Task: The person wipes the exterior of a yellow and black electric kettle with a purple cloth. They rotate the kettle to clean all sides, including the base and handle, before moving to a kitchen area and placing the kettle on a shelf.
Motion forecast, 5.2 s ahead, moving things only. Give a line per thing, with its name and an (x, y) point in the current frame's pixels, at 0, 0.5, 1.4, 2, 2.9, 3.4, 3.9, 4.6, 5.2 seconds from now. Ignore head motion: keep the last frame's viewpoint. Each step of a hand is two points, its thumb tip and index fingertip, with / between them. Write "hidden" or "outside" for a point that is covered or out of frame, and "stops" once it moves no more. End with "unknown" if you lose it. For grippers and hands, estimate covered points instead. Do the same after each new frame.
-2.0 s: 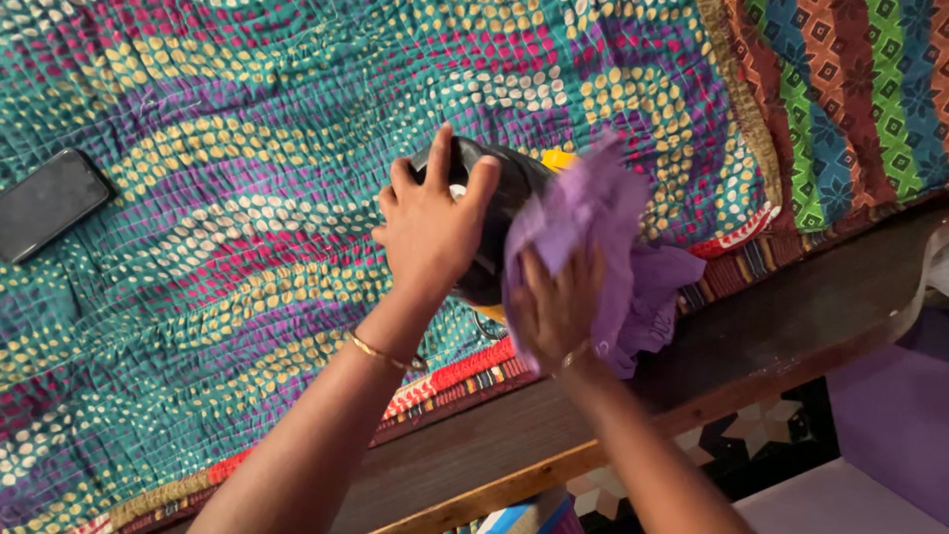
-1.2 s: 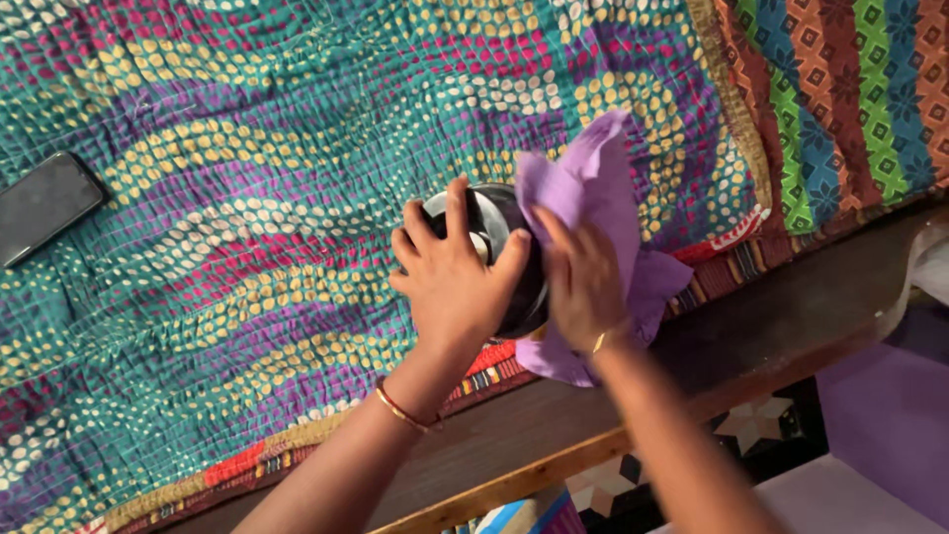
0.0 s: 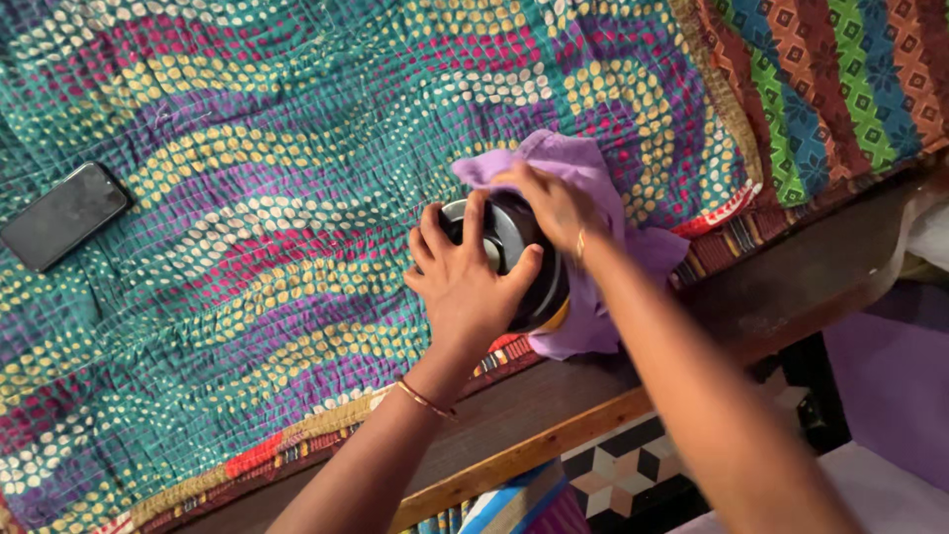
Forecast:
yellow and black kettle-like appliance: (512, 261) (495, 226) (521, 234) (479, 225) (480, 212) (481, 224) (505, 220) (543, 214) (561, 220)
purple cloth: (590, 237) (610, 254) (607, 261) (667, 203) (572, 223) (571, 214) (595, 266) (590, 316) (579, 296)
left hand: (538, 251)/(481, 191) (452, 181)/(403, 153) (486, 279)/(478, 169) (415, 192)/(365, 166) (483, 182)/(415, 150) (490, 187)/(430, 151) (475, 180)/(421, 145) (543, 179)/(475, 130) (585, 195)/(533, 142)
right hand: (519, 180)/(501, 183) (579, 209)/(578, 181) (615, 193)/(586, 192) (721, 176)/(699, 159) (505, 264)/(524, 220) (524, 185)/(528, 174) (621, 195)/(632, 204) (618, 299)/(635, 286) (632, 196)/(642, 169)

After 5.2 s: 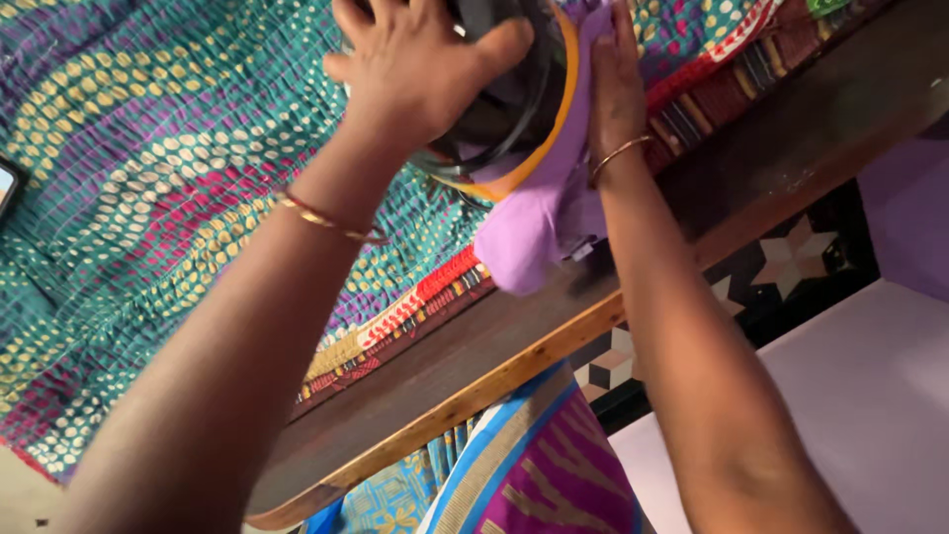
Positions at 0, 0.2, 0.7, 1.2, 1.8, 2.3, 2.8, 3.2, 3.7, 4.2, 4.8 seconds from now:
yellow and black kettle-like appliance: (501, 89) (494, 67) (476, 7) (479, 47) (493, 55) (488, 32) (482, 72) (478, 35) (444, 6) (485, 30) (458, 85)
purple cloth: (552, 185) (531, 132) (534, 136) (573, 136) (567, 128) (570, 143) (590, 138) (570, 78) (575, 63) (601, 74) (803, 34)
right hand: (599, 35)/outside (509, 132)/(551, 69) (536, 96)/(568, 46) outside outside (482, 166)/(522, 93) (547, 5)/(520, 4) (504, 71)/(524, 6) (501, 56)/(517, 3) outside outside

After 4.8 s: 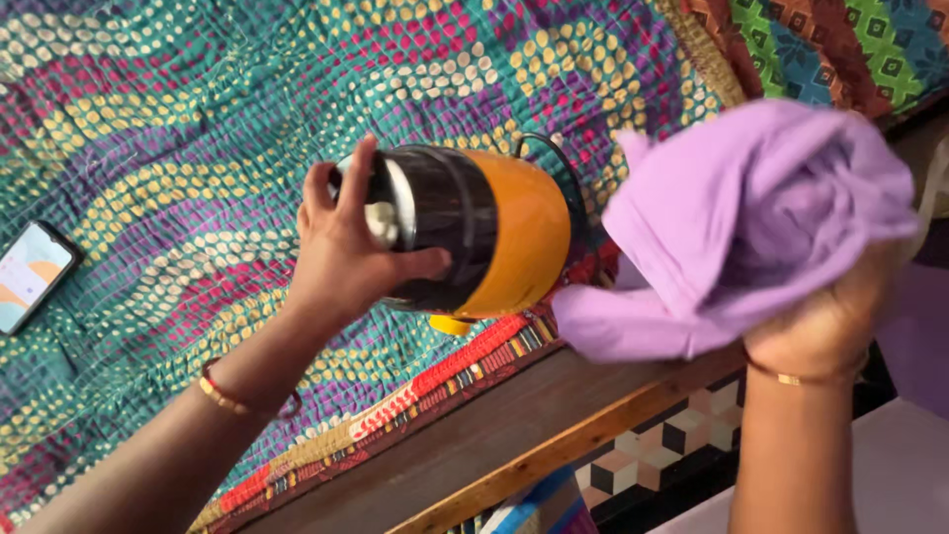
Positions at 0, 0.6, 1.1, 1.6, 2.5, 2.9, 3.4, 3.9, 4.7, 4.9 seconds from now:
yellow and black kettle-like appliance: (457, 230) (447, 225) (456, 211) (455, 243) (452, 191) (446, 194) (445, 202) (476, 215) (469, 210) (466, 216)
purple cloth: (741, 223) (535, 237) (557, 259) (543, 243) (546, 221) (521, 186) (518, 211) (588, 260) (561, 242) (551, 258)
left hand: (450, 274)/(381, 136) (481, 241)/(438, 133) (508, 225)/(460, 131) (468, 255)/(435, 163) (404, 128)/(365, 80) (475, 164)/(415, 106) (474, 183)/(436, 122) (489, 202)/(441, 127) (486, 194)/(437, 123) (474, 186)/(428, 118)
right hand: (814, 211)/(770, 170) (510, 142)/(493, 127) (480, 278)/(513, 242) (490, 147)/(475, 137) (564, 156)/(563, 132) (482, 172)/(477, 135) (484, 214)/(489, 169) (592, 191)/(597, 160) (591, 124)/(600, 138) (563, 215)/(573, 175)

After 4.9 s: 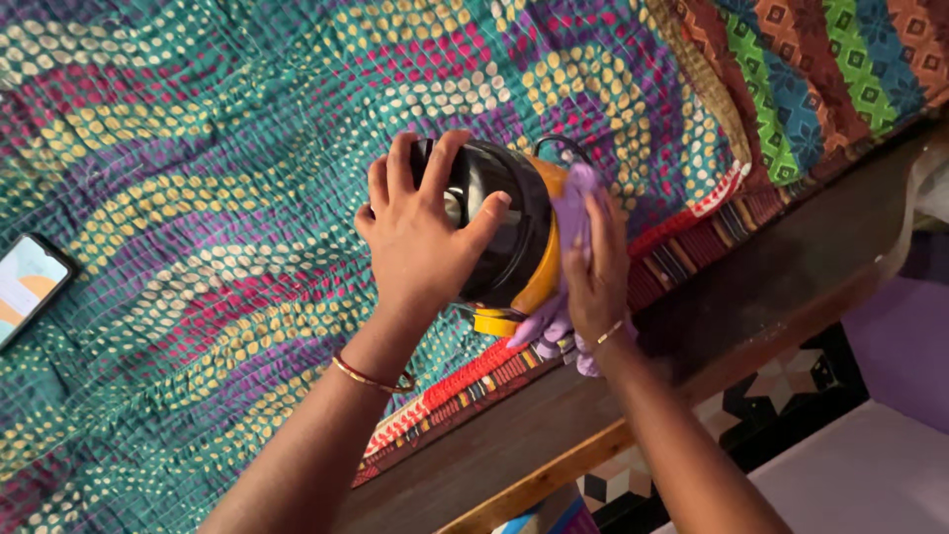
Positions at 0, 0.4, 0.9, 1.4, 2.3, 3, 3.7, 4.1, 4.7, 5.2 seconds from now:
yellow and black kettle-like appliance: (497, 230) (500, 213) (484, 225) (481, 215) (460, 190) (482, 239) (497, 185) (490, 201) (502, 175) (488, 194)
purple cloth: (571, 270) (495, 283) (555, 248) (579, 248) (510, 226) (623, 257) (513, 243) (550, 199) (565, 270) (590, 210)
left hand: (506, 201)/(461, 134) (475, 172)/(450, 121) (478, 193)/(449, 136) (456, 185)/(446, 130) (408, 146)/(406, 107) (434, 328)/(430, 261) (489, 174)/(440, 169) (478, 163)/(438, 167) (447, 114)/(413, 119) (448, 175)/(413, 178)
right hand: (584, 229)/(591, 189) (491, 286)/(514, 228) (564, 165)/(566, 132) (575, 172)/(567, 148) (525, 211)/(536, 172) (598, 202)/(589, 183) (477, 271)/(491, 227) (519, 99)/(512, 79) (617, 214)/(622, 198) (570, 203)/(577, 181)

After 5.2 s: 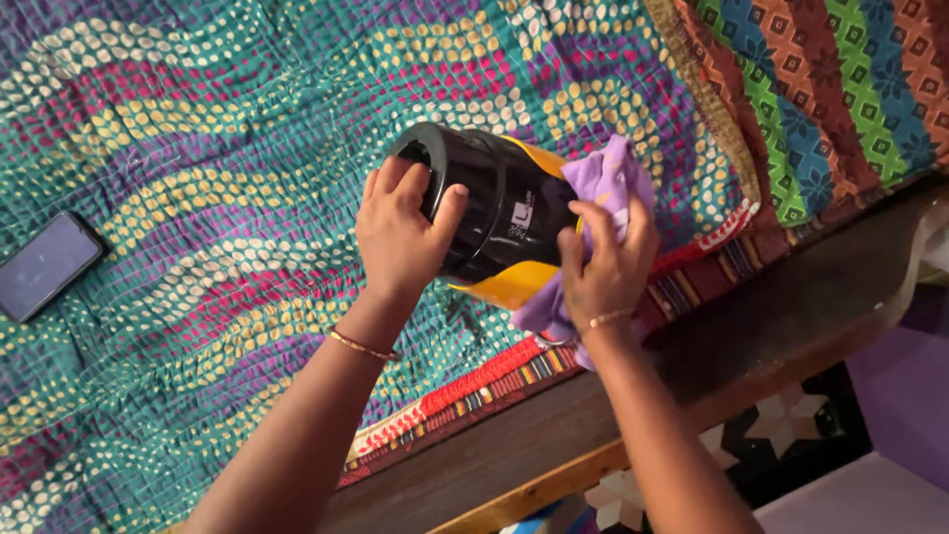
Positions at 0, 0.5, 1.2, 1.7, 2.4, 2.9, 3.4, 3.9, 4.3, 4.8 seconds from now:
yellow and black kettle-like appliance: (497, 215) (505, 215) (511, 210) (491, 215) (482, 245) (477, 267) (469, 275) (468, 259) (472, 269) (482, 270)
purple cloth: (593, 237) (645, 259) (595, 272) (556, 232) (501, 293) (498, 285) (589, 319) (672, 305) (503, 306) (533, 319)
left hand: (461, 195)/(428, 195) (463, 182)/(428, 179) (471, 170)/(436, 167) (495, 266)/(461, 215) (465, 230)/(423, 231) (435, 235)/(420, 240) (416, 256)/(393, 262) (422, 242)/(400, 249) (439, 250)/(421, 260) (489, 279)/(469, 278)
right hand: (574, 229)/(582, 209) (685, 193)/(689, 167) (632, 231)/(651, 203) (540, 169)/(540, 139) (501, 282)/(500, 231) (516, 245)/(513, 208) (631, 245)/(631, 233) (730, 290)/(711, 246) (513, 263)/(529, 210) (538, 279)/(544, 240)

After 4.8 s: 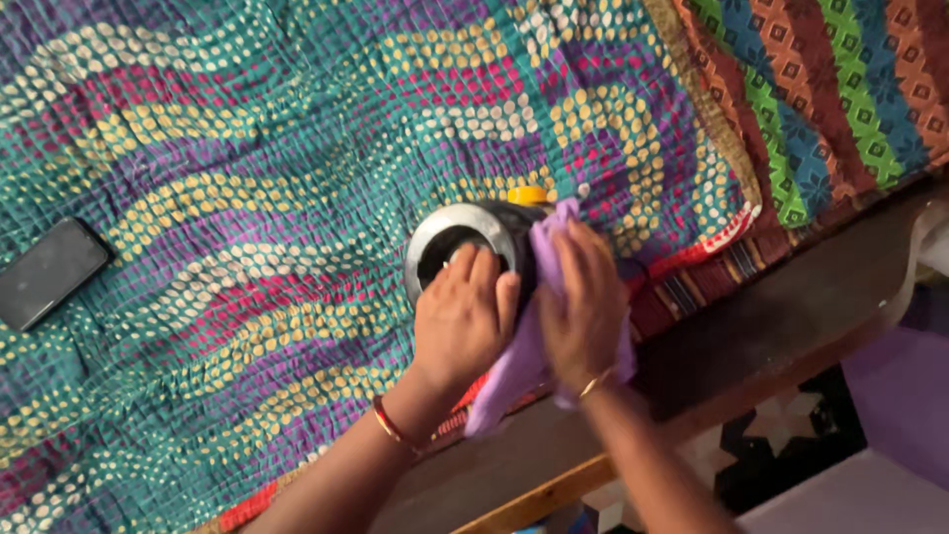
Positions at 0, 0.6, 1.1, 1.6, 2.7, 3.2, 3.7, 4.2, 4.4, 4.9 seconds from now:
yellow and black kettle-like appliance: (504, 270) (499, 277) (513, 289) (513, 285) (479, 279) (495, 250) (515, 248) (522, 236) (516, 270) (487, 293)
purple cloth: (552, 319) (595, 325) (633, 242) (613, 236) (536, 277) (580, 260) (584, 268) (586, 290) (597, 311) (598, 276)
left hand: (512, 279)/(491, 278) (530, 297)/(494, 275) (560, 313)/(523, 294) (543, 293)/(509, 277) (469, 275)/(447, 271) (437, 219)/(424, 239) (468, 209)/(450, 231) (502, 263)/(474, 235) (470, 344)/(460, 295) (467, 234)/(421, 247)
right hand: (557, 279)/(562, 241) (576, 287)/(543, 251) (563, 232)/(531, 214) (559, 214)/(520, 200) (487, 215)/(469, 198) (578, 214)/(573, 188) (597, 219)/(587, 185) (608, 253)/(622, 219) (621, 258)/(614, 239) (616, 226)/(601, 209)

